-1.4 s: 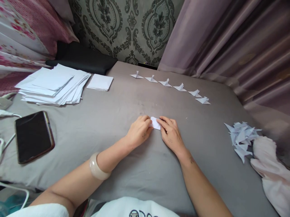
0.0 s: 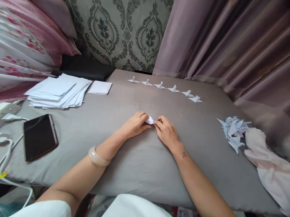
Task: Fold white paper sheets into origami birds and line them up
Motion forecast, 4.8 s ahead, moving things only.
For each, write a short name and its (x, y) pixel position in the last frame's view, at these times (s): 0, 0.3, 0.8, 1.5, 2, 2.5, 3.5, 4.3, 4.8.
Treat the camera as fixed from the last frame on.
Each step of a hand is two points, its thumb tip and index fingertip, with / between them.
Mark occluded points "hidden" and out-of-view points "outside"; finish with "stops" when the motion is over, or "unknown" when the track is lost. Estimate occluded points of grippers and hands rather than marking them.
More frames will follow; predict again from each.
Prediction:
small folded white paper: (150, 121) (150, 121) (150, 120) (150, 121) (149, 120) (149, 120) (151, 122) (157, 119) (155, 120)
left hand: (151, 125)/(149, 121) (148, 124)/(146, 124) (146, 121)/(145, 123) (145, 121)/(144, 123) (145, 121)/(142, 122) (145, 121)/(143, 122) (147, 123)/(146, 122) (153, 120)/(152, 117) (154, 121)/(154, 118)
right hand: (156, 124)/(153, 124) (155, 125)/(153, 125) (155, 122)/(155, 125) (155, 122)/(156, 126) (154, 124)/(147, 123) (156, 128)/(147, 122) (162, 126)/(157, 122) (156, 124)/(159, 114) (154, 125)/(158, 114)

